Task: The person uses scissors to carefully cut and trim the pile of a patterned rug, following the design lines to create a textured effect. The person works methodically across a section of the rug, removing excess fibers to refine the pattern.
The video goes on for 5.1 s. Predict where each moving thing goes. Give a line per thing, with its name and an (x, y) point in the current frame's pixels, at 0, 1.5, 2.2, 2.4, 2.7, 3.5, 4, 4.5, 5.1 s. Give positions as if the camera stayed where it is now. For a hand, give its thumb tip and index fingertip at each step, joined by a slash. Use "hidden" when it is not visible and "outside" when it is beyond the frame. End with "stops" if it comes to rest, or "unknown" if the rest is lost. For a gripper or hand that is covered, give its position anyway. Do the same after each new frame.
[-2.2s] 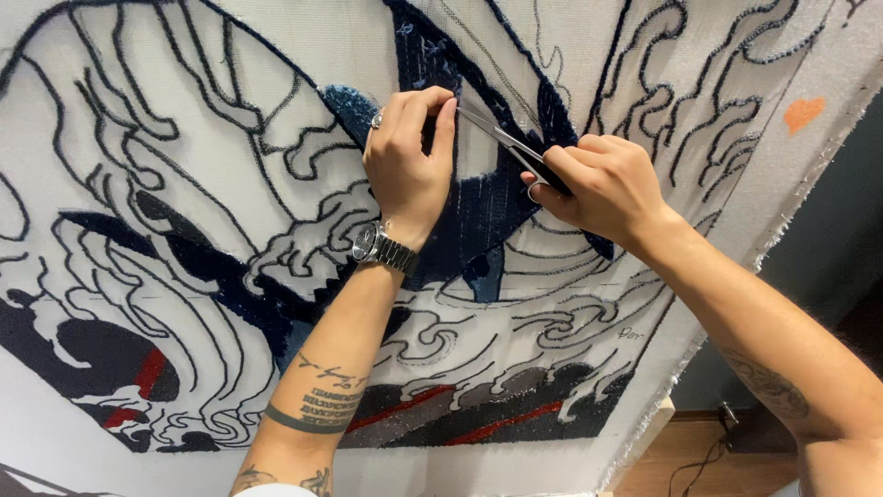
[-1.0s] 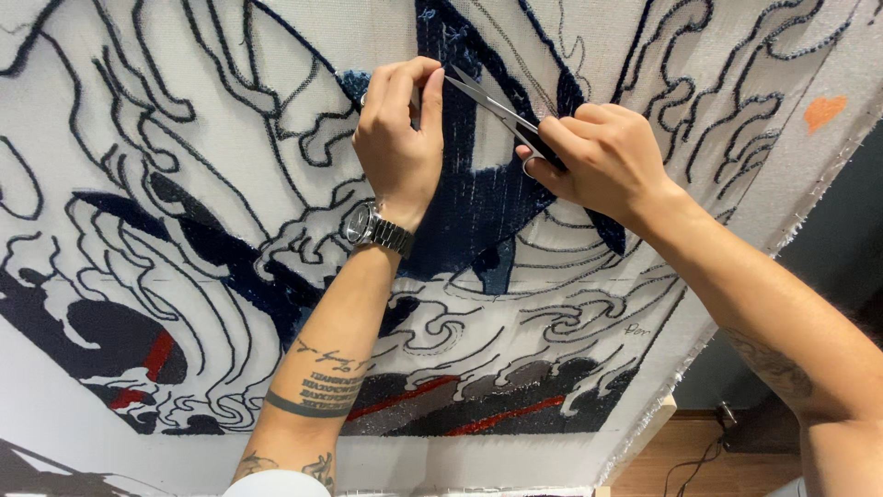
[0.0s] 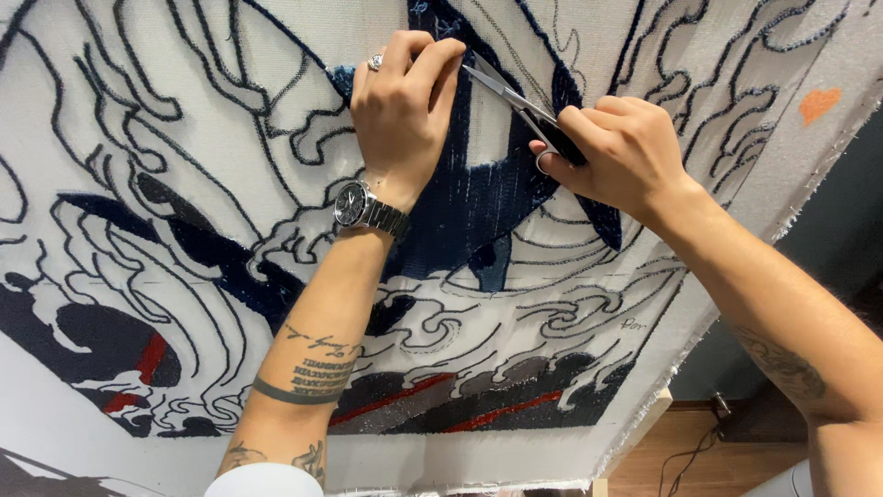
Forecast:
silver metal scissors: (521, 105) (511, 84) (499, 65) (498, 61) (491, 53) (526, 64) (480, 151) (492, 208) (615, 138)
left hand: (457, 57)/(459, 48) (452, 25)/(446, 35) (428, 16)/outside (422, 3)/(419, 8) outside/(415, 10) (318, 73)/(300, 54) (484, 136)/(494, 144) (513, 191)/(497, 117) (441, 99)/(398, 75)
right hand: (530, 146)/(582, 143) (526, 118)/(565, 121) (516, 107)/(558, 100) (516, 96)/(559, 94) (512, 90)/(553, 89) (530, 116)/(578, 103) (492, 204)/(523, 190) (504, 193)/(492, 169) (575, 125)/(566, 107)

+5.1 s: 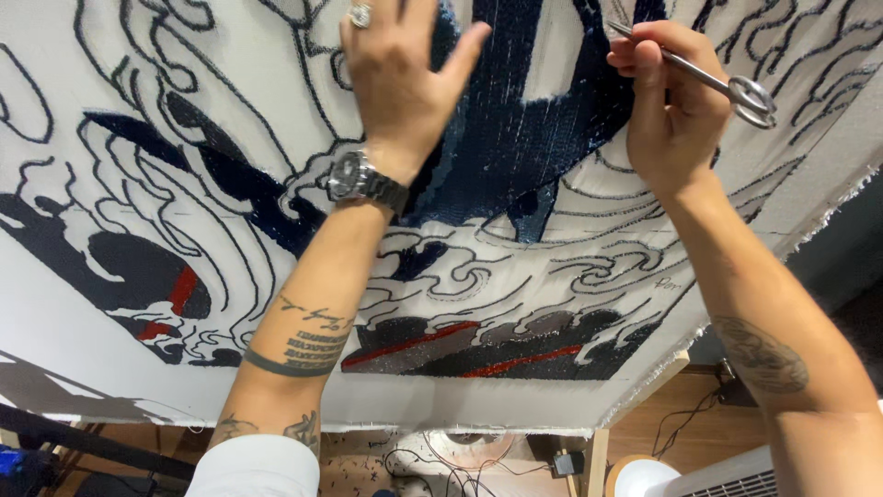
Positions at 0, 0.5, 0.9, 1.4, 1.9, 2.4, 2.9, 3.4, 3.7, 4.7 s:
silver metal scissors: (693, 70) (663, 35) outside outside outside outside outside outside outside outside
left hand: (488, 21)/outside (539, 51)/outside (544, 38)/outside (542, 39)/outside (536, 46)/outside (539, 43)/outside (543, 42)/outside (548, 48)/outside stops
right hand: (648, 53)/(637, 32) (621, 13)/outside outside outside outside outside outside outside outside outside

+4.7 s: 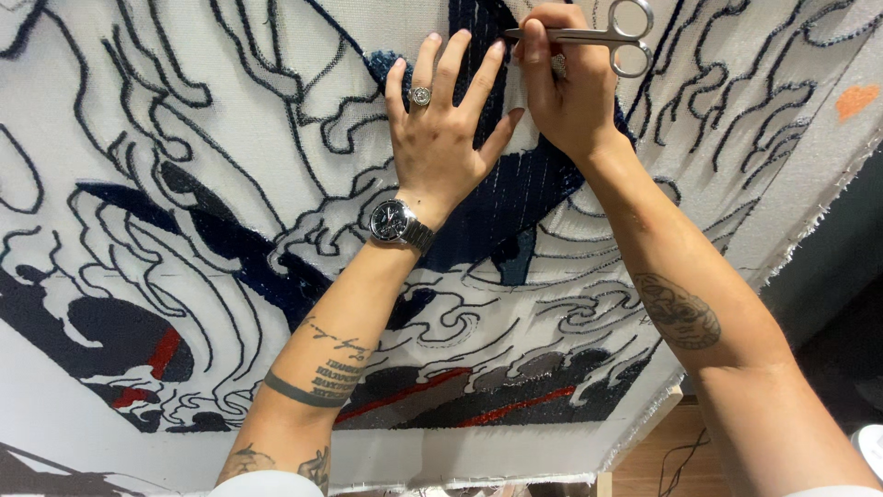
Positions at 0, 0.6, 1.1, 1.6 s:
silver metal scissors: (581, 36) (585, 42) (579, 38) (559, 37)

